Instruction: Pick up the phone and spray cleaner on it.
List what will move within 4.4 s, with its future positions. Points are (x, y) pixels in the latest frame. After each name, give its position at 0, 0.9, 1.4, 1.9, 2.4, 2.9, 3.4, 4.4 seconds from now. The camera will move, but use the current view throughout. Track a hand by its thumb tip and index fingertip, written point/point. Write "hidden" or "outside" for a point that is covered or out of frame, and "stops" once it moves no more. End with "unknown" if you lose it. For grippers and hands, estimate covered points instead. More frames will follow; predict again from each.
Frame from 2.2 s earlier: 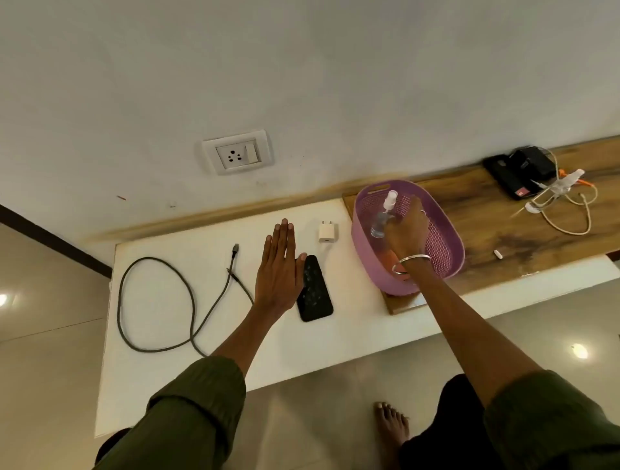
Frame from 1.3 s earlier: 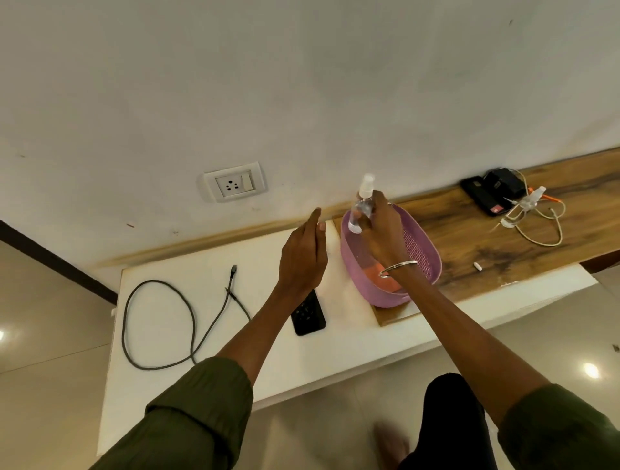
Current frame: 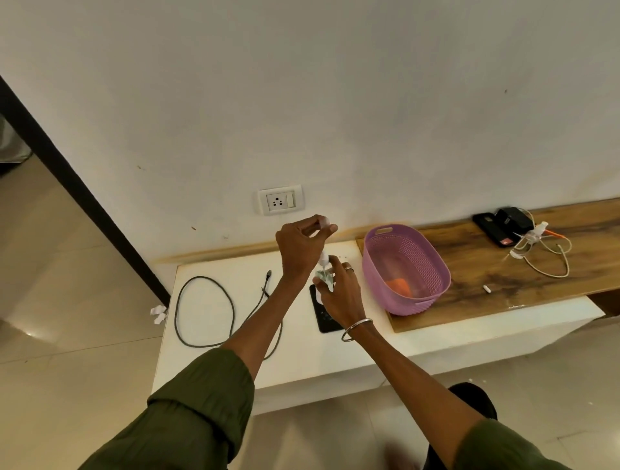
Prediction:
clear spray bottle: (325, 278) (351, 279) (350, 277) (352, 287) (352, 291) (353, 297) (365, 301) (362, 295)
small clear bottle cap: (325, 223) (293, 284) (294, 294) hidden hidden hidden hidden (299, 284)
left hand: (333, 228)/(327, 223) (295, 288)/(295, 284) (295, 301)/(288, 289) (336, 331)/(312, 287) (328, 334)/(312, 281) (329, 333)/(311, 283) (329, 333)/(310, 283) (296, 292)/(299, 283)
right hand: (314, 279)/(323, 262) (344, 283)/(350, 267) (344, 278)/(351, 257) (347, 270)/(348, 265) (341, 296)/(347, 268) (349, 297)/(350, 276) (361, 302)/(368, 281) (350, 299)/(365, 273)

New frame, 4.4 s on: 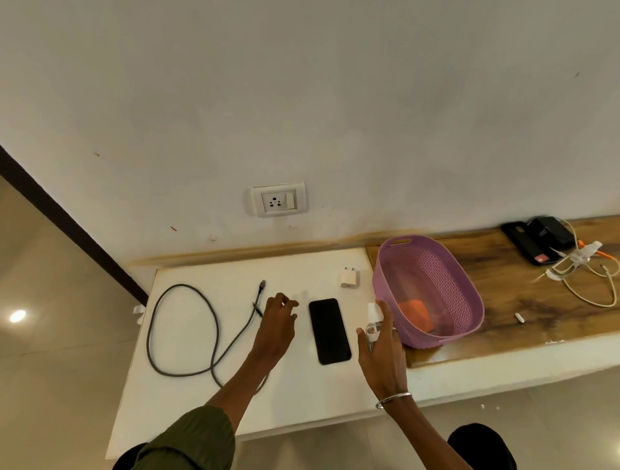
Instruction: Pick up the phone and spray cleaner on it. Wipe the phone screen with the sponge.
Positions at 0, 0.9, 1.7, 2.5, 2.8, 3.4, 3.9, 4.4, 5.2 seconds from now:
clear spray bottle: (374, 327) (336, 295) (318, 299) (319, 331) (336, 328) (393, 258) (408, 263) (403, 268) (403, 268)
small clear bottle cap: (296, 304) (308, 273) (310, 272) (324, 279) (333, 288) (402, 222) (417, 240) (413, 248) (412, 248)
left hand: (292, 315)/(297, 302) (307, 274)/(312, 261) (308, 273)/(315, 259) (312, 283)/(332, 286) (329, 270)/(339, 258) (324, 271)/(330, 261) (322, 348)/(302, 306) (328, 360)/(303, 294) (329, 364)/(307, 294)
right hand: (358, 329)/(378, 300) (321, 302)/(331, 280) (306, 310)/(310, 282) (317, 290)/(306, 285) (327, 302)/(320, 298) (392, 240)/(389, 235) (406, 252)/(409, 252) (399, 263)/(406, 256) (416, 304)/(424, 290)

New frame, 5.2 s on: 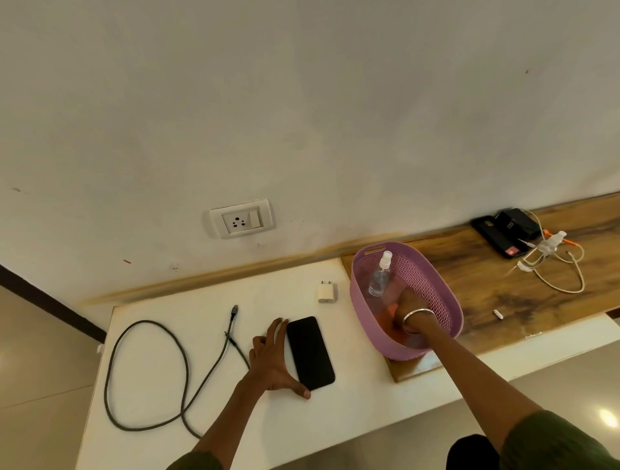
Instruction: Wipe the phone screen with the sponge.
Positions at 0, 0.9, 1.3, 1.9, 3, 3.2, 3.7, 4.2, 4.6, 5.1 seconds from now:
orange sponge: (396, 319) (306, 314) (308, 319) (321, 345) (315, 377) (308, 360) (302, 328) (304, 326) (314, 323) (314, 328)
right hand: (397, 314)/(403, 298) (316, 324)/(310, 302) (306, 336)/(305, 319) (328, 372)/(317, 335) (314, 426)/(299, 414) (305, 409)/(299, 372) (292, 349)/(293, 326) (300, 347)/(294, 324) (313, 344)/(308, 314) (323, 352)/(308, 321)

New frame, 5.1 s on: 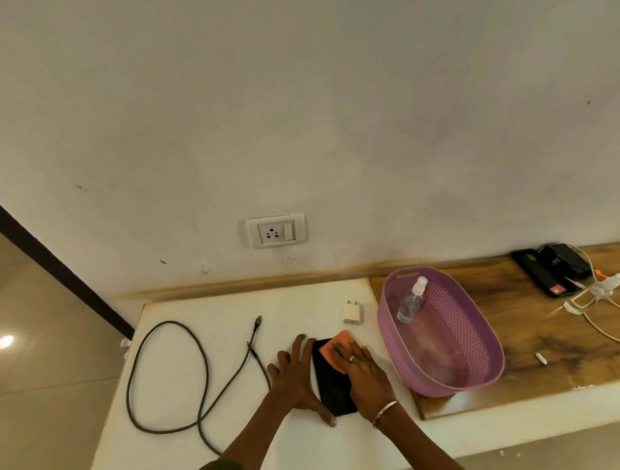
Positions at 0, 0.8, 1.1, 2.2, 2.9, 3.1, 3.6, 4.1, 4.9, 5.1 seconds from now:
orange sponge: (339, 350) (339, 364) (330, 379) (337, 384) (340, 395) (352, 386) (352, 404) (355, 411) (347, 359) (343, 346)
right hand: (345, 376)/(332, 341) (336, 392)/(329, 355) (338, 404)/(319, 374) (349, 453)/(329, 407) (368, 467)/(332, 417) (382, 440)/(346, 393) (379, 468)/(351, 415) outside/(346, 419) (354, 387)/(344, 347) (348, 368)/(340, 333)

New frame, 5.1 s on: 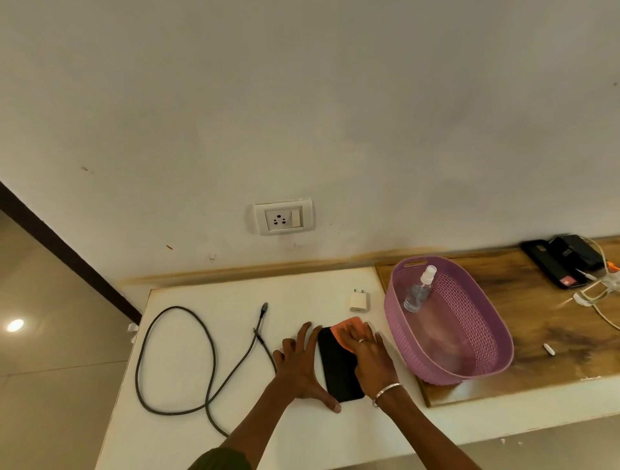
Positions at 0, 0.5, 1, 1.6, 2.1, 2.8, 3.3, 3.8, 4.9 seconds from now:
orange sponge: (350, 333) (337, 336) (333, 338) (334, 366) (342, 383) (356, 384) (346, 332) (335, 338) (343, 349)
right hand: (354, 355)/(347, 320) (314, 357)/(324, 333) (312, 355)/(327, 330) (317, 403)/(319, 359) (334, 412)/(332, 379) (359, 462)/(345, 382) (348, 354)/(343, 324) (326, 358)/(321, 332) (340, 379)/(332, 342)

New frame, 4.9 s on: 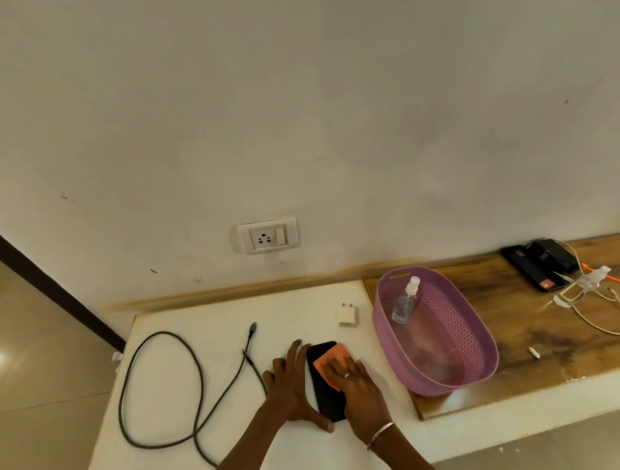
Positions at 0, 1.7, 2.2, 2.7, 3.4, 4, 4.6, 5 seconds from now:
orange sponge: (333, 365) (358, 402) (358, 408) (358, 416) (436, 333) (419, 345) (432, 357) (432, 357)
left hand: (336, 425)/(302, 340) (336, 427)/(304, 339) (336, 428)/(305, 340) (338, 429)/(303, 337) (336, 442)/(295, 347) (333, 440)/(295, 346) (334, 440)/(296, 347) (280, 368)/(262, 341)
right hand: (332, 397)/(322, 360) outside/(357, 401) unknown

